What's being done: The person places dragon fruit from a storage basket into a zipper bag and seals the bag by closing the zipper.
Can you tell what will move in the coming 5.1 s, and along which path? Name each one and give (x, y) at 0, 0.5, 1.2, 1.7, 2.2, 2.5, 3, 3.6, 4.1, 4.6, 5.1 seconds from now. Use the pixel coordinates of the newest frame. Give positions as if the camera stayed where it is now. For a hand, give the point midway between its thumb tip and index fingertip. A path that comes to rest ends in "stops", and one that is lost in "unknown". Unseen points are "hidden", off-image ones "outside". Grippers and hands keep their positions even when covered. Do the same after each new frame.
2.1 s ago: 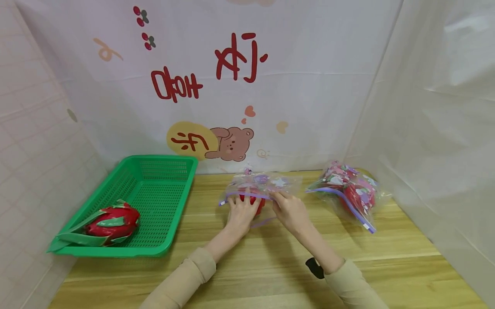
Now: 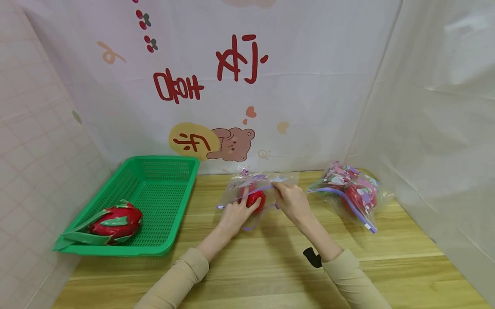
clear patterned zipper bag: (258, 186) (257, 185) (255, 183) (254, 182) (254, 183) (251, 181) (249, 180) (254, 181) (256, 186) stops
red dragon fruit: (252, 199) (251, 197) (249, 191) (248, 188) (249, 187) (248, 186) (247, 184) (247, 182) (244, 181) (244, 182) (244, 186)
left hand: (252, 206) (253, 208) (253, 203) (252, 197) (253, 197) (253, 195) (253, 194) (249, 195) (249, 193) (249, 198) (246, 222)
right hand: (274, 187) (272, 186) (266, 180) (265, 178) (259, 182) (255, 176) (255, 176) (261, 175) (265, 191) stops

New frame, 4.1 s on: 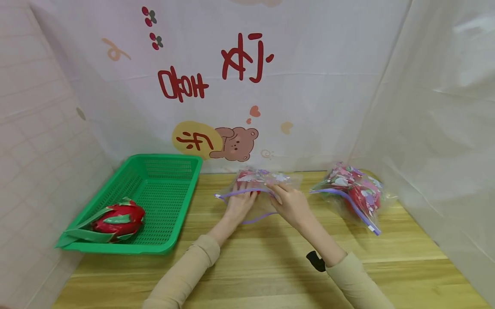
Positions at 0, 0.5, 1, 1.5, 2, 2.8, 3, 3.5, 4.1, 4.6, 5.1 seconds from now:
red dragon fruit with long green leaves: (119, 221) (119, 221) (119, 221) (119, 221) (122, 221) (125, 221) (126, 221) (134, 213) (158, 197) (189, 194) (224, 204)
left hand: (252, 193) (251, 198) (249, 222) (181, 205) unknown

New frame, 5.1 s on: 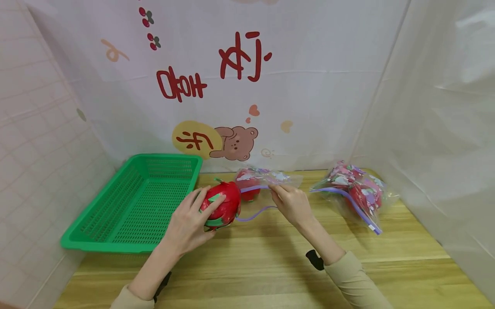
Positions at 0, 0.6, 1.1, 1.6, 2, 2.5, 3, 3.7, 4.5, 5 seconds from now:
red dragon fruit with long green leaves: (220, 204) (242, 215) (242, 204) (249, 207) (252, 207) (253, 205) (258, 208) (260, 209) (264, 208) (264, 206)
left hand: (220, 216) (243, 228) (245, 214) (253, 220) (255, 215) (256, 213) (263, 219) (261, 221) (265, 215) (266, 218)
right hand: (271, 190) (269, 189) (268, 193) (266, 189) (266, 189) (269, 192) (270, 194) (272, 195) (276, 198) (276, 193)

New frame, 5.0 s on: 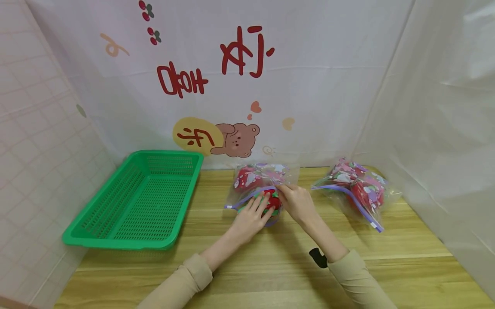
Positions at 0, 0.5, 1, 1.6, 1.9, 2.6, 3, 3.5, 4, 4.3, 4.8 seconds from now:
red dragon fruit with long green leaves: (266, 203) (267, 203) (267, 202) (267, 200) (268, 200) (269, 200) (269, 199) (270, 197) (271, 195) stops
left hand: (267, 216) (265, 218) (267, 217) (272, 211) (272, 214) (272, 215) (272, 210) (275, 207) stops

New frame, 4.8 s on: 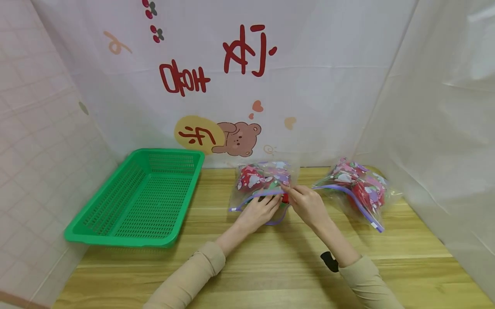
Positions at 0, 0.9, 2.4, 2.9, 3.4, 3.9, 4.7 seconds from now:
left hand: (275, 206) (277, 203) (231, 209) (227, 207) (224, 205) (225, 205) (229, 209)
right hand: (287, 192) (287, 190) (293, 210) (297, 206) (300, 206) (307, 202) (242, 213)

